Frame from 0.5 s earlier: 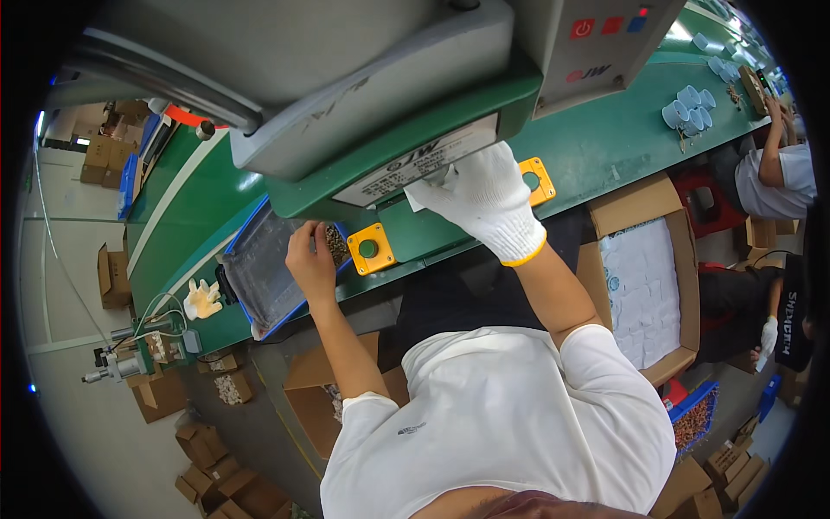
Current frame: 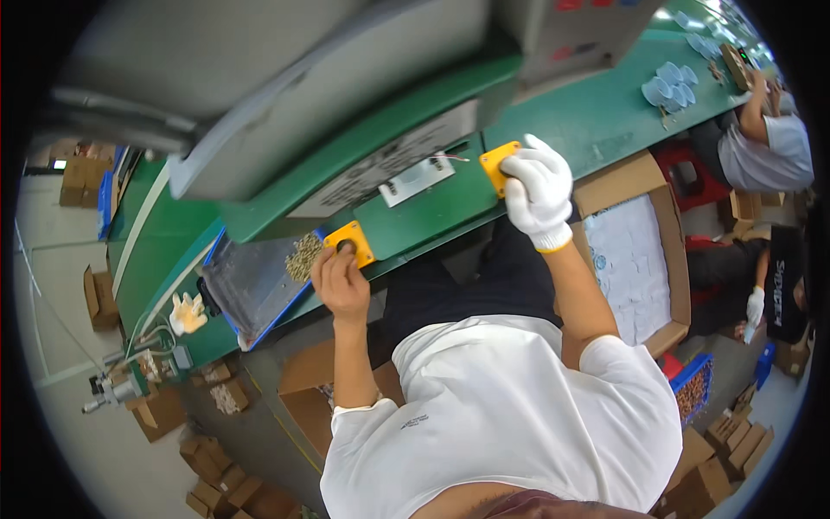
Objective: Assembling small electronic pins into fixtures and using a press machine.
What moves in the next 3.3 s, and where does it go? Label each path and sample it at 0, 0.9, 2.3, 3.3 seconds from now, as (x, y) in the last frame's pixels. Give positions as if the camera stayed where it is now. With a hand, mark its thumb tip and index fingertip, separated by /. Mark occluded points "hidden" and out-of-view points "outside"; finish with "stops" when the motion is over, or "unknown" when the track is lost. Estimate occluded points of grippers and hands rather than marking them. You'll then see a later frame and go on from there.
left hand: (348, 255)/(348, 250) (352, 238)/(347, 234) (396, 156)/(385, 143) (351, 255)/(342, 246)
right hand: (506, 176)/(505, 166) (516, 160)/(506, 147) (518, 160)/(508, 146) (504, 171)/(504, 159)

